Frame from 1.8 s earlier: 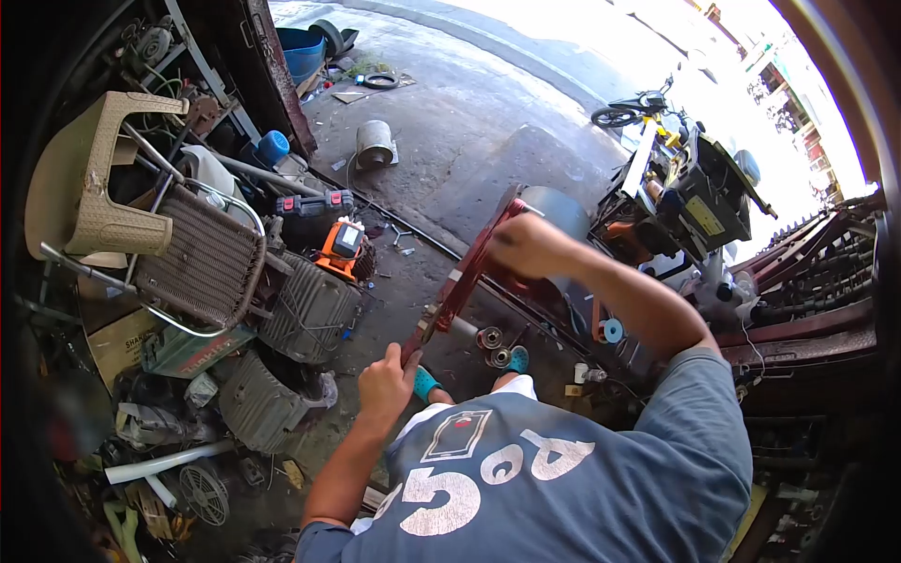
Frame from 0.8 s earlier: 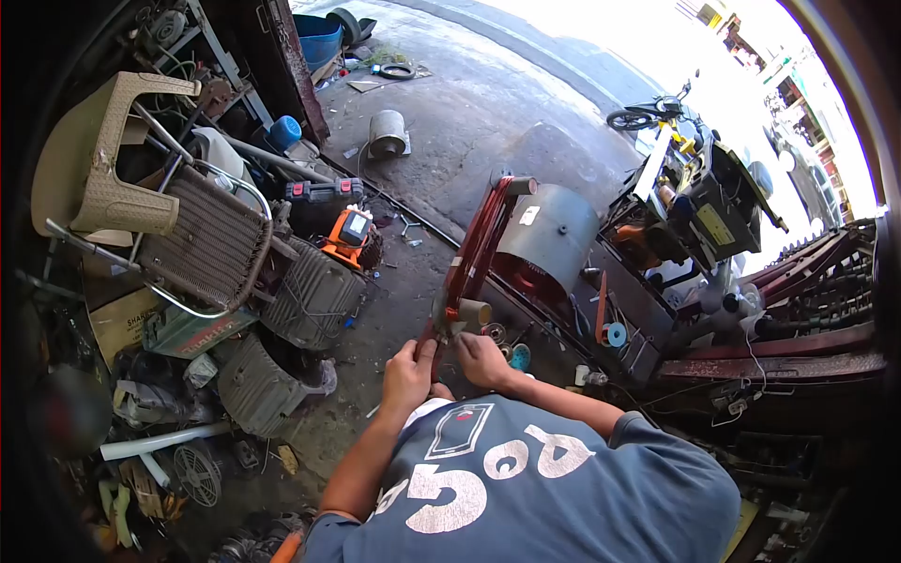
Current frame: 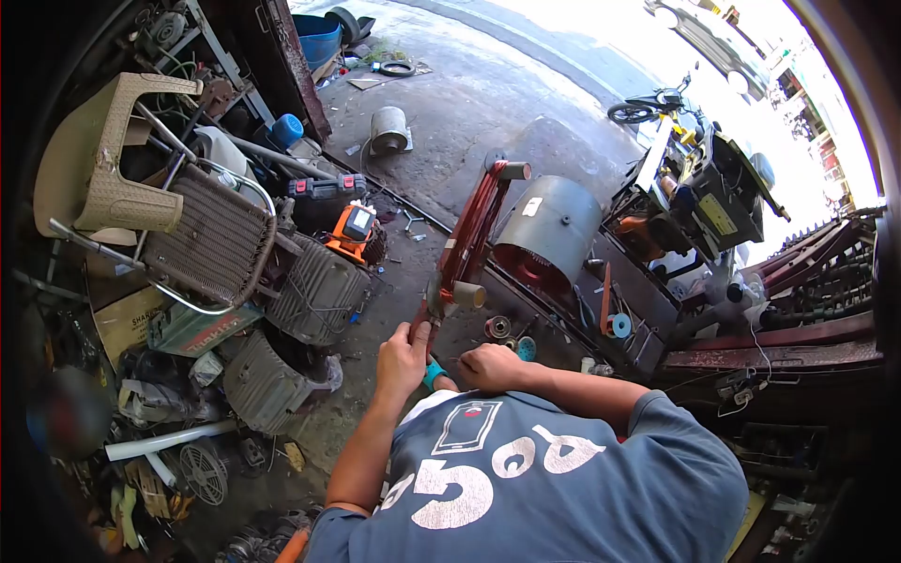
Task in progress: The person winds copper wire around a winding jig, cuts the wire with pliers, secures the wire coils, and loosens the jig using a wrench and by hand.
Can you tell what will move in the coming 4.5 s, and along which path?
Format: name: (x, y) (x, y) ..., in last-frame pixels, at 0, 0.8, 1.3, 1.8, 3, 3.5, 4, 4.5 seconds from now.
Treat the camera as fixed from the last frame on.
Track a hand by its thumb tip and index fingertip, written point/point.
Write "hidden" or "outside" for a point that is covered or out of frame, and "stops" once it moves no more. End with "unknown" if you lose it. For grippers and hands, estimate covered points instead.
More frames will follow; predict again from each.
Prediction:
red winding jig with copper coil: (470, 246) (499, 276) (481, 252) (485, 268) (511, 245) (599, 221) (559, 257) (550, 285)
left hand: (427, 323)/(420, 342) (412, 385)/(393, 387) (430, 342)/(424, 359) (438, 344)/(417, 352) (464, 322)/(464, 343) (570, 291)/(571, 307) (549, 311)/(554, 313) (550, 339)/(557, 339)
right hand: (461, 371)/(473, 373) (586, 141)/(586, 150) (487, 308)/(480, 325) (459, 330)/(468, 340) (506, 307)/(498, 313) (598, 273)/(587, 280) (570, 293)/(566, 298) (565, 327)/(564, 331)

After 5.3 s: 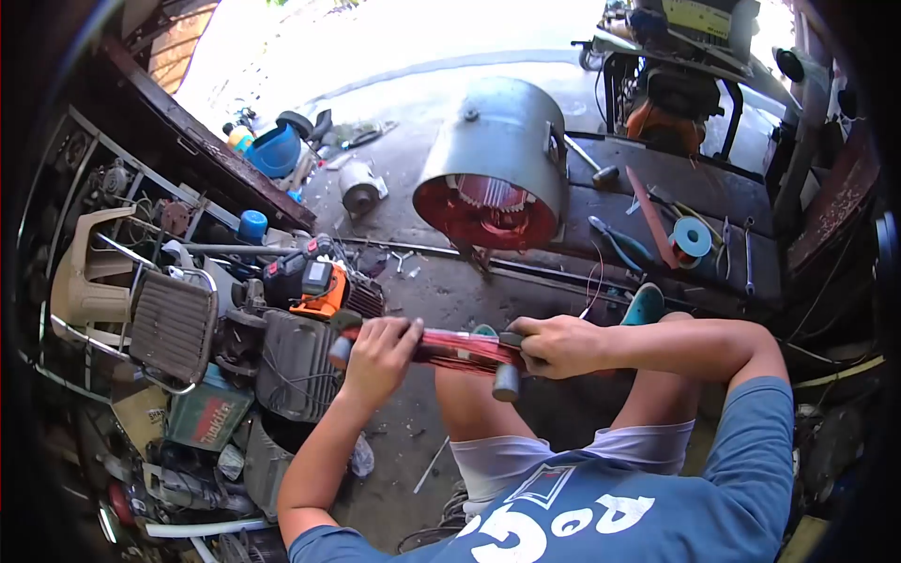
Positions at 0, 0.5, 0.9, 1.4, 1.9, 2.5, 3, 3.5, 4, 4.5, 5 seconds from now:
red winding jig with copper coil: (450, 349) (478, 364) (478, 357) (472, 355) (468, 354) (523, 335) (497, 359) (471, 349) (459, 361) (436, 369) (453, 374)
left hand: (412, 348)/(417, 320) (444, 384)/(447, 367) (445, 368)/(449, 355) (454, 362)/(453, 351) (445, 357)/(445, 345) (450, 349)/(440, 342) (438, 356)/(434, 351) (415, 359)/(416, 352) (401, 379)/(408, 362) (392, 384)/(397, 366) (403, 388)/(411, 367)
right hand: (531, 367)/(538, 358) (554, 357)/(551, 349) (556, 350)/(556, 342) (507, 358)/(488, 338) (478, 359)/(475, 348) (465, 349)/(467, 337) (462, 360)/(460, 352) (571, 235)/(575, 231) (627, 335)/(632, 339) (586, 399)/(588, 399) (611, 398)/(616, 398)

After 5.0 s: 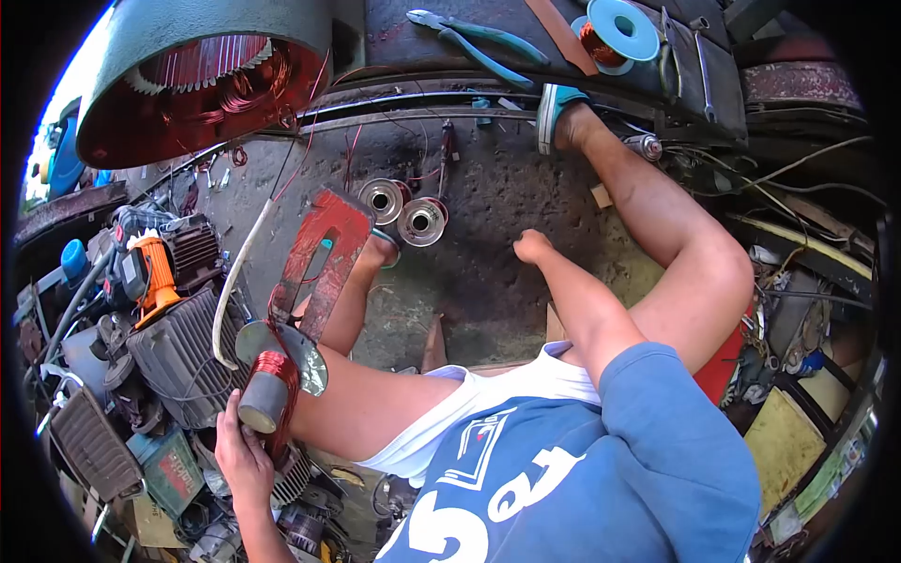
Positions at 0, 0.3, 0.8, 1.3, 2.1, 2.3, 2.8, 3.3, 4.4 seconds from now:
red winding jig with copper coil: (284, 359) (283, 335) (278, 346) (300, 339) (313, 320) (309, 322) (312, 318) (303, 310) (283, 303)
teal-handled pliers: (473, 41) (473, 41) (473, 41) (473, 41) (459, 36) (578, 8) (741, 95) (754, 117) (740, 92)
left hand: (243, 425)/(233, 394) (247, 404)/(239, 375) (252, 409)/(246, 384) (259, 400)/(252, 373) (275, 400)/(267, 407) (275, 397)/(267, 404) (277, 393)/(269, 400) (269, 387)/(261, 396) (253, 389)/(248, 395)
right hand: (516, 244)/(522, 238) (502, 233)/(509, 224) (402, 232)/(386, 199) (425, 212)/(412, 182) (478, 67)/(481, 48) (563, 56)/(586, 23) (724, 102)/(738, 101) (588, 28)/(635, 16) (705, 81)/(731, 78)

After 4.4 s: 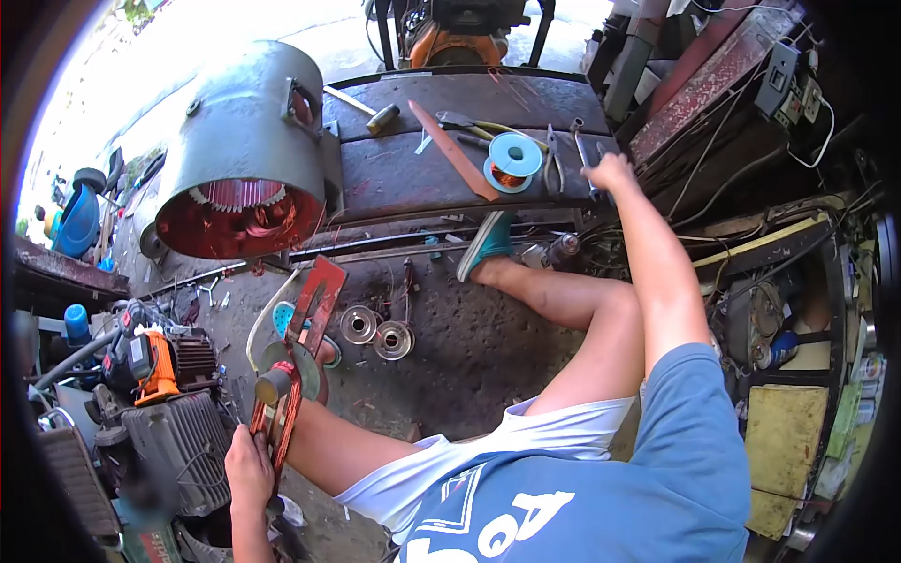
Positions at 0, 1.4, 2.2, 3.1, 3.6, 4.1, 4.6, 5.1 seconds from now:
red winding jig with copper coil: (289, 373) (286, 367) (286, 369) (302, 362) (323, 344) (323, 351) (323, 370) (313, 411)
teal-handled pliers: (598, 166) (546, 186) (543, 178) hidden hidden hidden hidden (593, 192)
short piece of copper wire: (510, 90) (510, 90) (510, 90) (510, 90) (515, 86) (515, 81) (453, 82) (285, 365)
left hand: (257, 436)/(252, 442) (259, 430)/(254, 438) (259, 430)/(253, 437) (266, 414)/(259, 424) (272, 386)/(263, 394) (271, 390)/(260, 396) (273, 408)/(264, 409) (285, 417)/(277, 412)
right hand: (584, 171)/(608, 158) (561, 222)/(557, 203) (561, 204)/(553, 193) (527, 116)/(530, 115) (506, 94)/(511, 91) (501, 93)/(508, 89) (431, 74)/(426, 70) (288, 376)/(288, 376)

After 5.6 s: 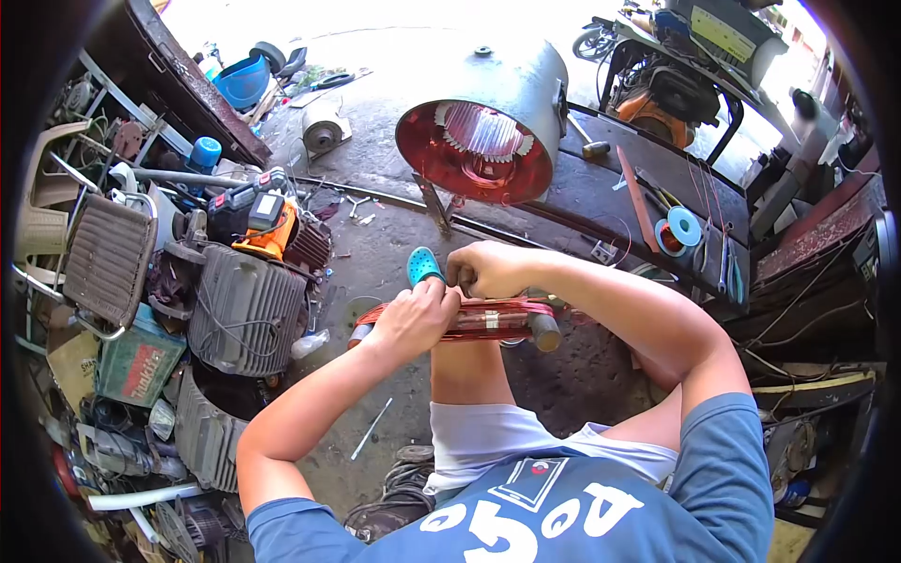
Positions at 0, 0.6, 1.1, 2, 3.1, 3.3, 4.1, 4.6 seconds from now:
short piece of copper wire: (456, 284) (454, 278) (474, 278) (471, 296) (463, 288) stops
right hand: (474, 295)/(460, 286) (470, 294)/(452, 291) (494, 293)/(490, 288) (479, 298)/(480, 296) (466, 289)/(464, 286) (467, 292)/(459, 286) (465, 291)/(462, 291) (468, 283)/(470, 279)

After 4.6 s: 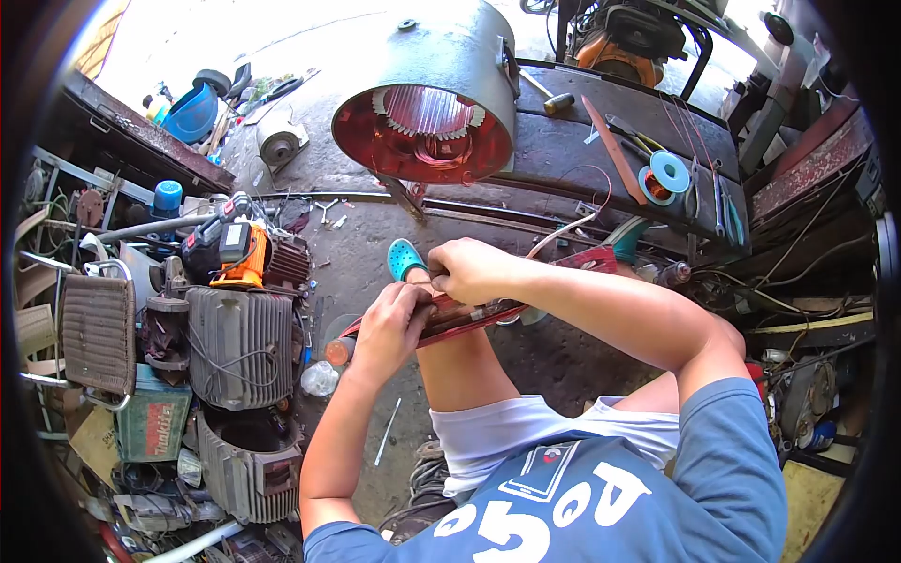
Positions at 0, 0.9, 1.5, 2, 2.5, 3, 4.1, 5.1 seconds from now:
red winding jig with copper coil: (462, 315) (462, 312) (462, 315) (438, 321) (446, 316) (447, 319) (448, 316) (433, 327)
left hand: (428, 312)/(422, 298) (425, 314)/(424, 300) (424, 308)/(417, 305) (420, 308)/(415, 299) (417, 310)/(416, 299) (416, 306)/(412, 297) stops
right hand: (438, 284)/(440, 278) (429, 288)/(435, 285) (430, 286)/(431, 280) (433, 295)/(436, 286) (428, 289)/(433, 282) (430, 289)/(432, 283) (440, 291)/(441, 282) (438, 316)/(439, 297)

